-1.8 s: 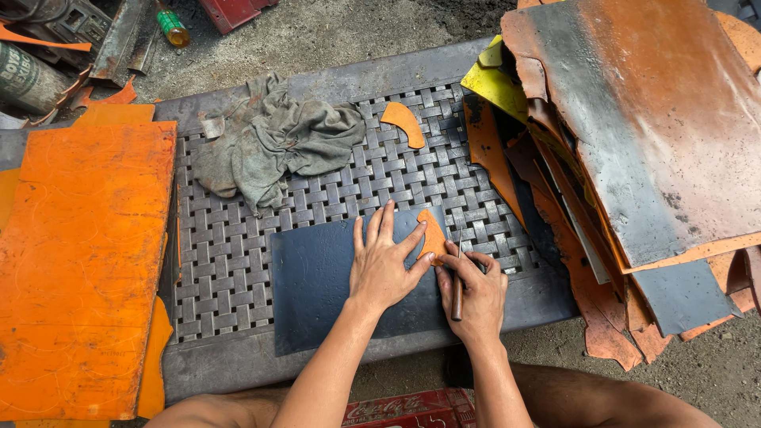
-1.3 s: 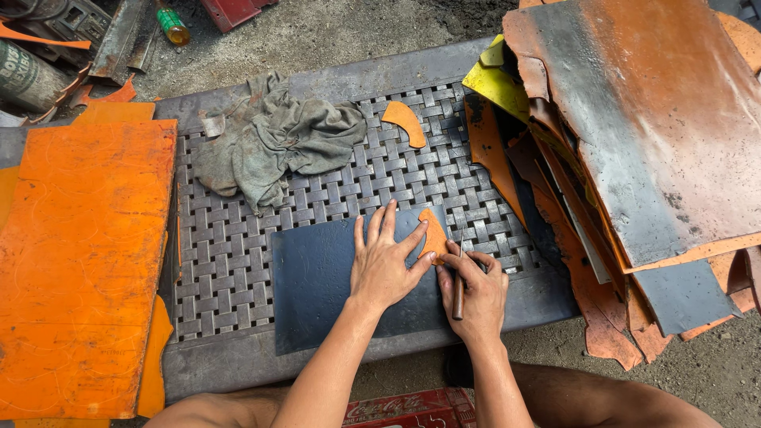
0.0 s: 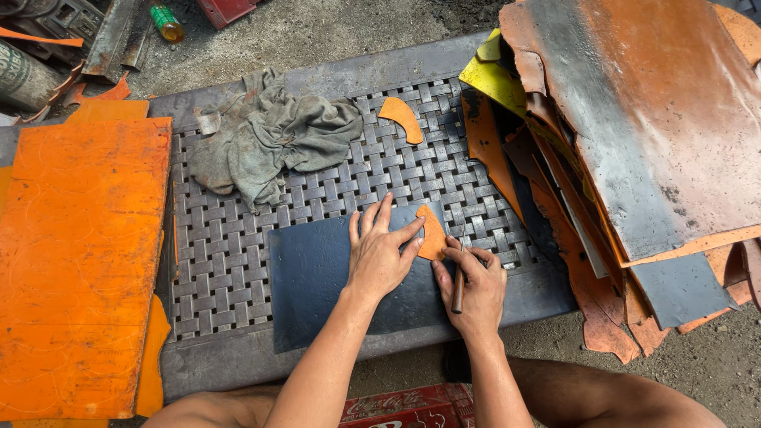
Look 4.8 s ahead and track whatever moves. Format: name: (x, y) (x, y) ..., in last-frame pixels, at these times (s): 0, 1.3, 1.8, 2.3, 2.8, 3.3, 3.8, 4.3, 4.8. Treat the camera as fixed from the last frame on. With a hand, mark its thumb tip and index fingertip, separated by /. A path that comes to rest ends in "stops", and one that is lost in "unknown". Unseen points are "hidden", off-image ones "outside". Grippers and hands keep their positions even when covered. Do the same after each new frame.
small curved orange template: (430, 233) (432, 232) (432, 233) (435, 232) (439, 234) (438, 232) (436, 233) (439, 248) (444, 257)
wooden-handled awl: (459, 279) (461, 283) (462, 284) (463, 283) (510, 237) (478, 210) (478, 267) (460, 312) (468, 301)
left hand: (421, 241)/(423, 223) (414, 237)/(422, 226) (414, 237)/(422, 226) (430, 248)/(425, 223) (423, 247)/(432, 220) (419, 246)/(431, 219) (421, 242)/(430, 217) (423, 233)/(423, 237) (431, 244)/(431, 240)
right hand: (431, 267)/(444, 252) (434, 267)/(445, 259) (434, 266)/(446, 259) (436, 266)/(447, 260) (506, 209)/(474, 205) (456, 195)/(443, 205) (457, 238)/(462, 250) (445, 281)/(437, 279) (448, 268)/(446, 275)

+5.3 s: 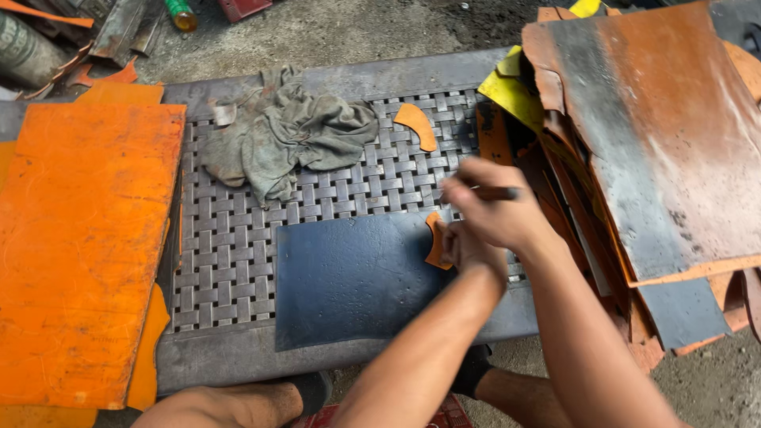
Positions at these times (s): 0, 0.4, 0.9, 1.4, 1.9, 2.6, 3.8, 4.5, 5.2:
small curved orange template: (438, 240) (437, 253) (437, 250) (438, 245) (435, 244) (316, 320) (345, 311) (347, 293) (350, 295)
wooden-handled awl: (485, 193) (433, 211) (427, 201) (428, 176) (438, 166) (458, 361) (467, 347) (381, 315) (380, 313)
dark gray rectangular sheet: (365, 279) (365, 279) (365, 279) (365, 279) (365, 279) (365, 279) (430, 275) (421, 267) (421, 267)
left hand: (458, 254)/(458, 254) (452, 253)/(450, 255) (451, 250)/(447, 256) (440, 252)/(440, 240) (445, 257)/(436, 254) (335, 352)/(311, 328) (323, 311)/(338, 284) (341, 322)/(358, 305) (337, 314)/(343, 274)
right hand: (447, 188)/(459, 195) (416, 230)/(431, 237) (412, 223)/(428, 225) (408, 190)/(420, 199) (427, 185)/(440, 185) (440, 352)/(447, 338) (446, 333)/(451, 321) (353, 324)/(364, 298) (348, 323)/(361, 297)

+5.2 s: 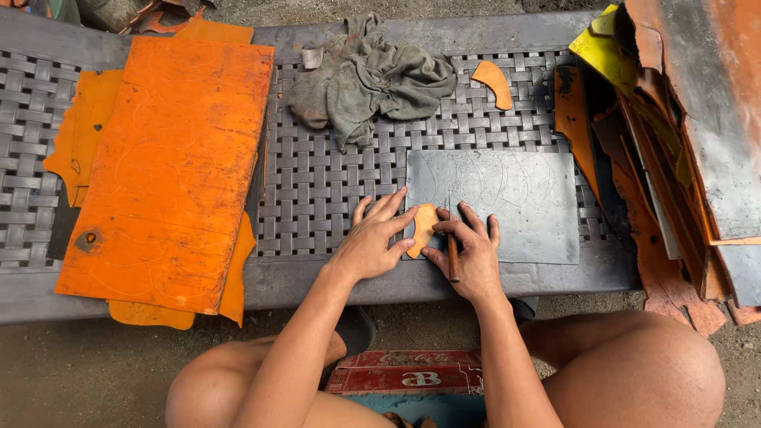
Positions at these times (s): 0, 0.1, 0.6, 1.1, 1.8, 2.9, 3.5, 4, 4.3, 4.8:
wooden-handled awl: (452, 246) (451, 246) (563, 234) (541, 241) (450, 240) (460, 233) (454, 247) stops
dark gray rectangular sheet: (492, 206) (492, 206) (493, 211) (479, 209) (481, 209) (479, 191) (480, 184) stops
left hand: (410, 245)/(416, 209) (411, 248)/(417, 208) (412, 233)/(407, 194) (420, 263)/(400, 210) (416, 246)/(399, 213) (394, 245)/(399, 215) (411, 249)/(412, 217) (413, 248)/(413, 223) (414, 245)/(413, 223) (409, 241)/(414, 223)
right hand: (420, 254)/(434, 231) (421, 254)/(434, 231) (538, 219)/(568, 219) (513, 237)/(545, 231) (423, 253)/(435, 234) (439, 236)/(457, 229) (428, 255)/(452, 246) stops

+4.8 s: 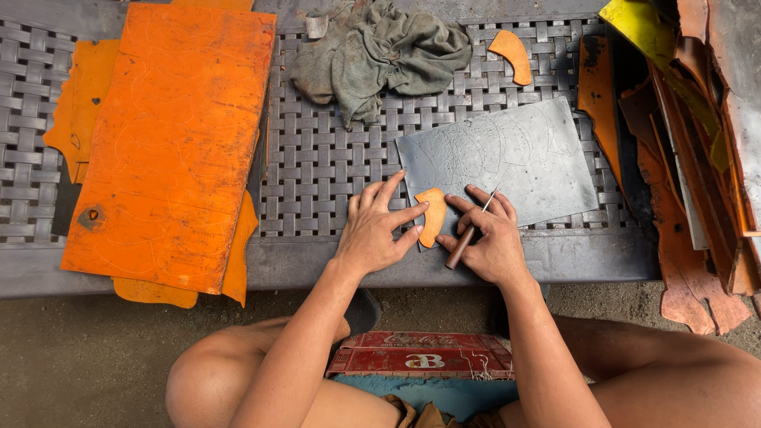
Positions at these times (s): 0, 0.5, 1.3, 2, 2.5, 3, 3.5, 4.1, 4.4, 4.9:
wooden-handled awl: (467, 234) (466, 235) (466, 236) (465, 235) (465, 235) (466, 235) (466, 236) (467, 238) (466, 233) (485, 226)
left hand: (420, 232)/(426, 213) (422, 240)/(425, 213) (423, 240)/(425, 215) (422, 239)/(425, 215) (423, 239)/(426, 216) (427, 240)/(426, 218) (424, 226)/(427, 214) (420, 230)/(424, 213) (423, 234)/(421, 221) (426, 237)/(420, 242)

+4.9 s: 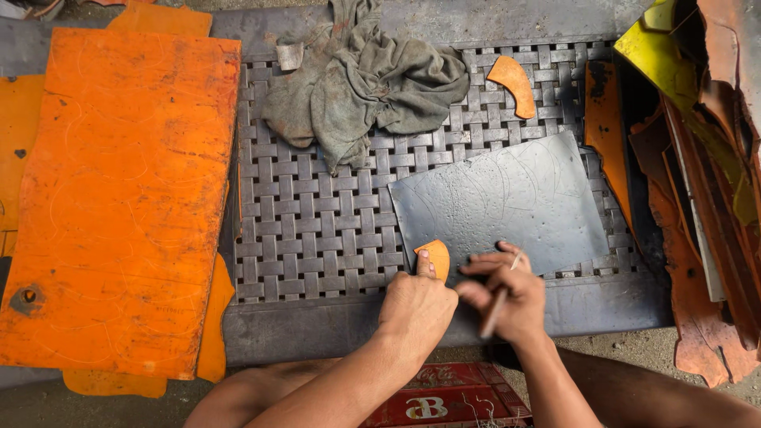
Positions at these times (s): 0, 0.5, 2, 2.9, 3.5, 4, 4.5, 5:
small curved orange template: (436, 260) (440, 265) (441, 261) (433, 256) (428, 252) (430, 286) stops
wooden-handled awl: (499, 300) (512, 225) (464, 360) (434, 385) (619, 422) (416, 248) (421, 246) (411, 241)
left hand: (431, 302)/(424, 306) (426, 296)/(421, 292) (428, 289)/(421, 290) (441, 281)/(443, 282) (440, 289)/(440, 271) (439, 275)/(442, 270) (441, 270)/(446, 282) (435, 276)/(441, 285)
right hand: (476, 277)/(482, 281) (476, 210)/(464, 228) (452, 320)/(460, 336) (418, 349)/(428, 336) (572, 334)/(554, 314) (390, 267)/(413, 280) (390, 266)/(413, 279) (389, 266)/(414, 272)

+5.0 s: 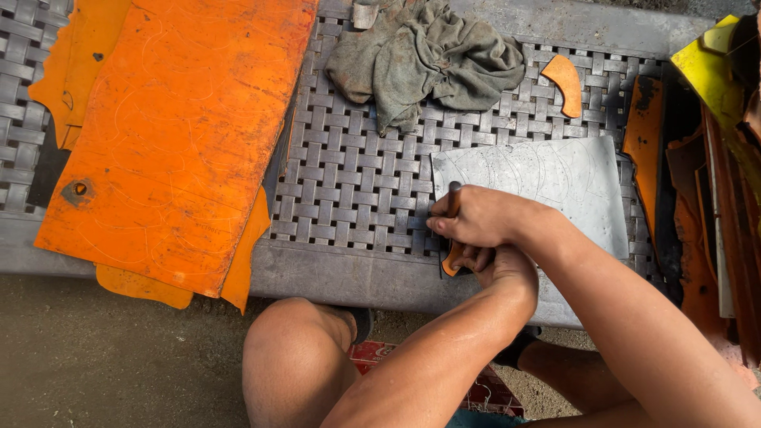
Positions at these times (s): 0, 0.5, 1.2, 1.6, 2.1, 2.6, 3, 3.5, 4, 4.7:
small curved orange template: (453, 256) (458, 244) (460, 246) (475, 252) (430, 234) (440, 254) (462, 276) (481, 259) stops
wooden-handled awl: (453, 204) (470, 168) (503, 163) (700, 285) (629, 272) (601, 242) (603, 256) (514, 300) (510, 298) (531, 294)
dark gray rectangular sheet: (529, 203) (529, 203) (529, 203) (529, 203) (526, 208) (502, 205) (502, 205) (508, 203) stops
left hand: (459, 251)/(464, 260) (463, 247)/(469, 244) (466, 251)/(474, 231) (455, 309)/(449, 274) (410, 252)/(402, 246) (420, 253)/(425, 248) (436, 240)/(455, 220) (472, 282)/(468, 240) (457, 273)/(464, 244) (462, 269)/(468, 245)
right hand: (429, 225)/(450, 235) (436, 181)/(454, 197) (479, 178)/(490, 190) (663, 233)/(649, 238) (625, 248)/(629, 245) (577, 229)/(595, 222) (576, 232)/(586, 233) (482, 289)/(495, 275) (471, 297)/(487, 275) (490, 283)/(503, 274)

